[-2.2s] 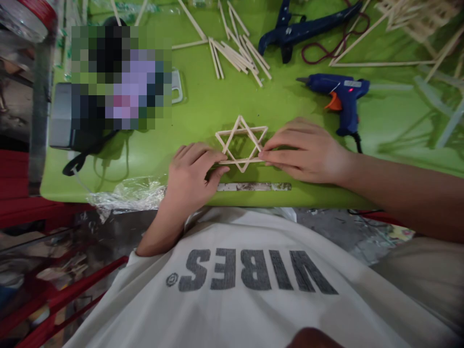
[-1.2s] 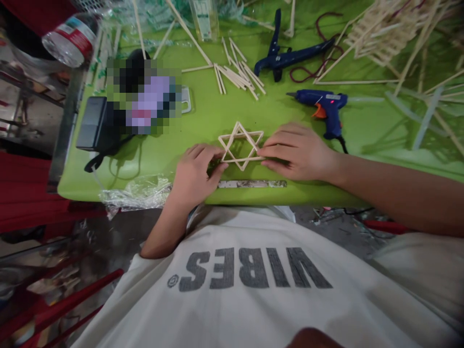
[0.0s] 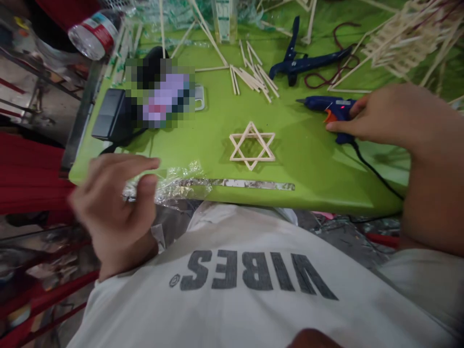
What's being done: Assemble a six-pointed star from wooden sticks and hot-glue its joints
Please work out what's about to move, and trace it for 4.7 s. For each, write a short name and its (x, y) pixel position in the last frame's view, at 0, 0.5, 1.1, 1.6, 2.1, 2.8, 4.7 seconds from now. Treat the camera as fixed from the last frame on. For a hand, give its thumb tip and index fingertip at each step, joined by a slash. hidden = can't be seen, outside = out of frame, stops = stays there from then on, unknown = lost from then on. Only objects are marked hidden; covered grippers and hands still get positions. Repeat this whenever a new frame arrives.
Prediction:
wooden stick six-pointed star: (252, 147) (252, 147) (252, 145) (255, 138) (255, 136) (255, 132) (254, 137)
blue hot glue gun: (337, 109) (368, 54) (335, 96) (338, 100) (312, 126) (314, 124) hidden
left hand: (164, 185)/(175, 166) (201, 170)/(197, 144) (230, 162)/(235, 138) (232, 156)/(237, 130) (240, 159)/(241, 125) (246, 156)/(252, 127) (225, 151)/(245, 113)
right hand: (319, 132)/(352, 128) (337, 94)/(356, 95) (307, 120)/(306, 114) (317, 113)/(305, 126) (296, 143)/(299, 141) (292, 142)/(294, 135) unknown

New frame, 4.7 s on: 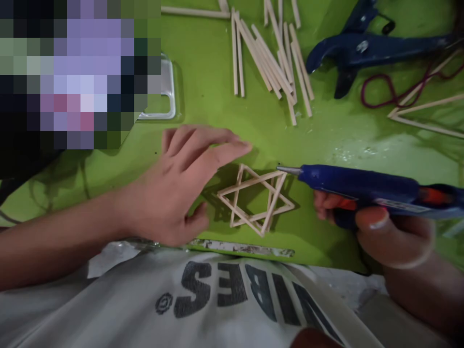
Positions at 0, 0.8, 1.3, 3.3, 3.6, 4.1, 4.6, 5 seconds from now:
wooden stick six-pointed star: (256, 199) (254, 170) (248, 197) (247, 197) (247, 197) (246, 195) (244, 178) (243, 177)
blue hot glue gun: hidden (380, 186) (371, 192) (356, 207) (357, 208) (359, 209) (367, 202) (366, 205)
left hand: (210, 200)/(248, 155) (209, 174)/(216, 171) (210, 179)/(225, 190) (217, 183)/(225, 191) (214, 182)/(224, 191) (216, 182)/(224, 188) (209, 171)/(221, 176) (208, 170)/(221, 175)

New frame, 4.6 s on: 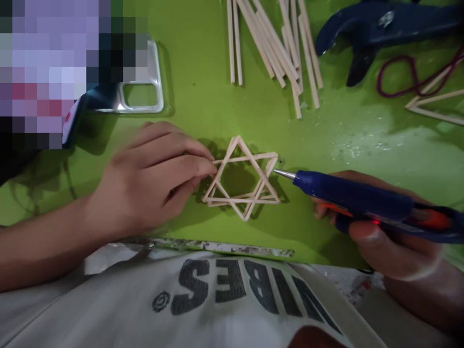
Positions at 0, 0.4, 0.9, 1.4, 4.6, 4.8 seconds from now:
wooden stick six-pointed star: (241, 179) (241, 177) (241, 178) (241, 177) (240, 166) (239, 166)
blue hot glue gun: (377, 206) (374, 208) (371, 209) (371, 210) (384, 224) (381, 221)
left hand: (204, 170)/(216, 176) (203, 170)/(217, 175) (204, 167)/(217, 176) (199, 168)/(221, 180) (203, 192)/(217, 201) (206, 188)/(222, 196)
right hand: (339, 234)/(319, 205) (325, 227)/(322, 218) (323, 224)/(324, 221) (323, 223)/(329, 224) (343, 243)/(338, 226) (347, 248)/(336, 223)

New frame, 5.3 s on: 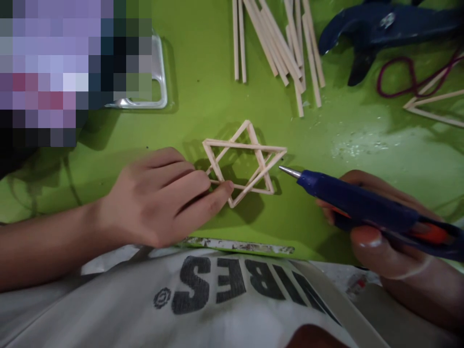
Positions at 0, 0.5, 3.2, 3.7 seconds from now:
blue hot glue gun: (381, 215) (378, 215) (368, 228) (369, 227)
left hand: (219, 194)/(226, 191) (232, 218)/(226, 182) (218, 186)/(219, 118) (213, 178)/(206, 124)
right hand: (344, 240)/(335, 221) (338, 239)/(331, 217) (332, 241)/(330, 219) (330, 230)/(334, 224)

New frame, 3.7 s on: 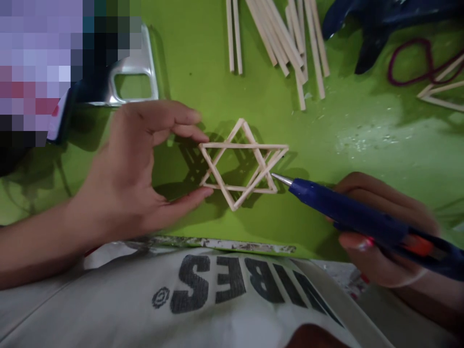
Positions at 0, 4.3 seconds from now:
wooden stick six-pointed star: (241, 164) (232, 155)
blue hot glue gun: (376, 228) (364, 212)
left hand: (209, 178)/(200, 121) (214, 190)/(205, 115)
right hand: (333, 231)/(337, 224) (325, 227)/(340, 234)

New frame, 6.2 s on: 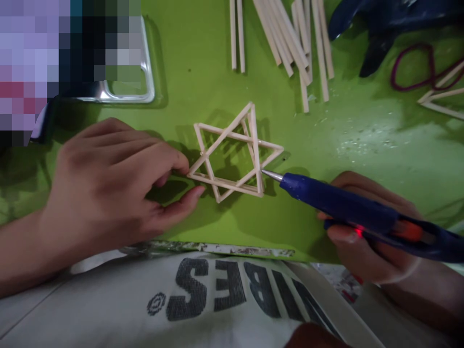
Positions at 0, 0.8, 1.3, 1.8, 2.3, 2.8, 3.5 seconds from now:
blue hot glue gun: (368, 217) (369, 215) (369, 215) (367, 217) (382, 214) (356, 214) (362, 219)
left hand: (187, 187)/(190, 187) (188, 190)/(212, 170) (218, 201)/(213, 95) (219, 198)/(216, 99) (219, 195)/(210, 113) (217, 194)/(201, 114) (216, 193)/(205, 119)
right hand: (316, 224)/(341, 239) (317, 225)/(342, 237) (318, 225)/(337, 234) (327, 226)/(321, 219) (324, 224)/(332, 222) (320, 218)/(330, 230) (315, 222)/(324, 221)

